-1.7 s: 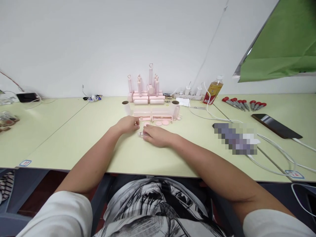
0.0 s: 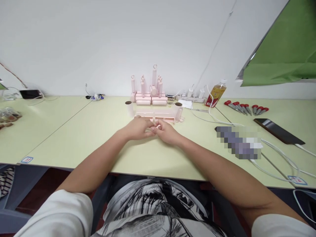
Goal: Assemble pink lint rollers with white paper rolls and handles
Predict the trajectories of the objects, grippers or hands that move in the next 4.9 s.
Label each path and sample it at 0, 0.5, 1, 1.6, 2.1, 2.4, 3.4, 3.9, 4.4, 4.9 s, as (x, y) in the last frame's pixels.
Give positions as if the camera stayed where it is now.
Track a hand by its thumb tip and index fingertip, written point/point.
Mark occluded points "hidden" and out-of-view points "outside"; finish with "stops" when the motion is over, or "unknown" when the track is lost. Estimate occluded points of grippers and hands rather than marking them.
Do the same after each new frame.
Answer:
translucent pink handle: (152, 126) (154, 124) (155, 122) (146, 123) (148, 123) (134, 112) (125, 113) stops
pink hanging loop cap: (159, 125) (159, 124) (160, 124) (158, 121) (155, 124) hidden hidden hidden (132, 118) (132, 118)
left hand: (155, 133)/(151, 131) (156, 127)/(155, 126) (161, 126)/(156, 126) (144, 128)/(147, 123) (156, 129)/(154, 126) (141, 117)/(138, 116) (133, 120)/(130, 118) (129, 123)/(127, 115) (116, 118)/(116, 113) (119, 115)/(119, 111)
right hand: (152, 128)/(156, 129) (156, 121)/(162, 128) (160, 123)/(165, 124) (157, 124)/(159, 125) (155, 124)/(157, 126) (154, 127)/(154, 121) (152, 132)/(152, 129) (153, 132)/(152, 130) (172, 112)/(170, 113) (198, 110)/(196, 111)

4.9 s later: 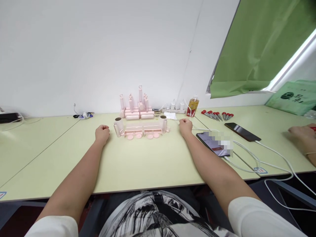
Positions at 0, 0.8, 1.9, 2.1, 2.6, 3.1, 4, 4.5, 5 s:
white paper roll: (163, 122) (163, 122) (163, 122) (163, 122) (163, 122) (163, 122) (166, 124) (181, 108) (140, 131)
left hand: (110, 131)/(109, 128) (112, 133)/(114, 131) (112, 133)/(113, 131) (113, 133)/(113, 131) (112, 132)/(113, 130) (110, 128)/(109, 125) (104, 121)/(104, 117) (112, 121)/(112, 117) (145, 135)/(141, 126)
right hand: (181, 120)/(180, 121) (176, 122)/(175, 123) (175, 123)/(174, 123) (175, 123)/(173, 123) (176, 121)/(174, 121) (171, 122)/(167, 115) (168, 115)/(167, 120) (187, 106)/(186, 106) (154, 131)/(153, 133)

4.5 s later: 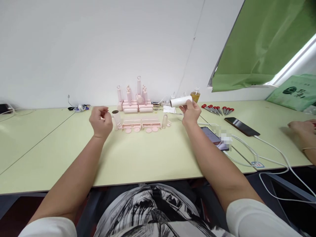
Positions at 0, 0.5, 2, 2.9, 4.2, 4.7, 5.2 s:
white paper roll: (181, 101) (138, 125) (140, 130) (140, 131) (133, 131) (136, 126) (139, 125)
round pink end cap: (148, 130) (148, 130) hidden hidden (149, 133) (149, 135) (150, 124)
round pink end cap: (155, 129) (155, 128) (145, 126) (145, 127) hidden hidden hidden
left hand: (108, 114)/(109, 110) (143, 130)/(139, 120) (146, 136)/(145, 129) (146, 136)/(146, 129) (137, 123)/(129, 121) (132, 118)/(127, 114) (134, 124)/(131, 121)
right hand: (187, 100)/(186, 100) (152, 125)/(151, 127) (143, 129)/(148, 130) (144, 129)/(146, 127) (149, 136)/(149, 137) (150, 138)/(148, 136) (148, 120)/(155, 124)

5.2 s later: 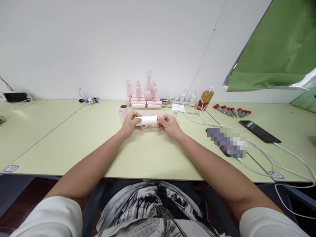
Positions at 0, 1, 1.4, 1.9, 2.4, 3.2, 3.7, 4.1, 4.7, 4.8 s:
white paper roll: (147, 121) (148, 125) (146, 123) (143, 119) (142, 119) (145, 126) (146, 129) (145, 129) (148, 129) (148, 130)
pink roller frame: (159, 122) (159, 122) (159, 122) (158, 122) (159, 124) (150, 141) (152, 138) (150, 137) stops
round pink end cap: (159, 120) (154, 120) (150, 118) (146, 114) (144, 113) (148, 116) (150, 119) (151, 121) hidden hidden
left hand: (142, 119)/(139, 117) (151, 133)/(153, 120) (151, 130)/(150, 117) (148, 125)/(146, 110) (148, 125)/(144, 110) (149, 120)/(148, 116) (153, 122)/(151, 118) (151, 126)/(151, 118) (154, 133)/(159, 127) (154, 133)/(159, 127)
right hand: (157, 117)/(163, 121) (151, 126)/(154, 119) (150, 128)/(156, 108) (163, 124)/(162, 122) (168, 131)/(167, 130) (152, 129)/(156, 131) (152, 124)/(155, 128) (152, 125)/(154, 128) (152, 125)/(151, 130) (152, 126)/(152, 131)

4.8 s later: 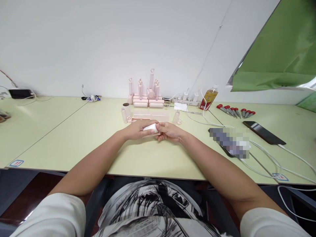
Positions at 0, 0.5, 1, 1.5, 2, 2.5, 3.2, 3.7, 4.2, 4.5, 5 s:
white paper roll: (150, 128) (150, 127) (150, 127) (149, 126) (148, 124) (141, 121) (139, 119) (137, 117) (139, 120) (141, 122) (144, 124)
pink roller frame: (151, 135) hidden hidden hidden hidden (146, 123) (144, 120) (143, 118) (145, 122) (146, 124) (148, 127)
translucent pink handle: (176, 117) (176, 117) (176, 117) (176, 117) (176, 117) (176, 117) (177, 117) (162, 119) (155, 123) (154, 126) (157, 129)
left hand: (156, 132)/(161, 126) (156, 131)/(161, 125) (155, 130)/(160, 122) (155, 131)/(155, 122) (154, 127)/(153, 123) (146, 112)/(145, 113) (141, 108)/(141, 112) (138, 106)/(140, 110) (142, 108)/(145, 113) (144, 112)/(145, 116) (152, 120)/(148, 118)
right hand: (154, 125)/(154, 129) (155, 125)/(155, 128) (155, 124)/(155, 126) (150, 130)/(153, 124) (152, 127)/(152, 123) (161, 123)/(159, 113) (175, 113)/(181, 105) (157, 122)/(159, 120) (152, 128)/(149, 123) (152, 130)/(149, 125) (152, 131)/(152, 131)

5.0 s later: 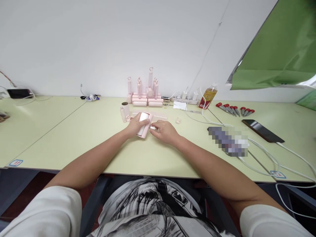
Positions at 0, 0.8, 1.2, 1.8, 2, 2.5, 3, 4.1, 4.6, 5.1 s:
white paper roll: (143, 123) (135, 116) (135, 115) (139, 116) (139, 115) (140, 115) (138, 112) (154, 103) (158, 111) (157, 112)
pink roller frame: (147, 126) (141, 118) (140, 117) (144, 118) (144, 118) (144, 118) (144, 115) (151, 110) (154, 116) (153, 116)
translucent pink handle: (155, 128) (155, 119) (153, 116) (155, 119) (155, 119) (155, 119) (156, 117) (144, 120) (144, 123) (144, 124)
pink hanging loop cap: (178, 120) (178, 115) (165, 115) (168, 120) (169, 121) (169, 121) (171, 119) (138, 131) hidden hidden
translucent pink roller cover: (159, 116) (159, 116) hidden hidden hidden hidden hidden (161, 117) (168, 100) (162, 105)
left hand: (150, 119)/(147, 117) (146, 115)/(141, 111) (145, 113)/(140, 110) (146, 116)/(140, 104) (146, 116)/(142, 103) (148, 116)/(143, 104) (143, 108)/(138, 97) (150, 115)/(150, 117) (152, 120)/(149, 125) (152, 121)/(148, 126)
right hand: (151, 130)/(151, 130) (175, 115)/(176, 117) (164, 111)/(167, 115) (165, 110)/(157, 117) (165, 112)/(161, 119) (164, 115)/(165, 120) (167, 107)/(164, 118) (161, 120)/(160, 113) (173, 105)/(177, 106) (167, 109)/(174, 111)

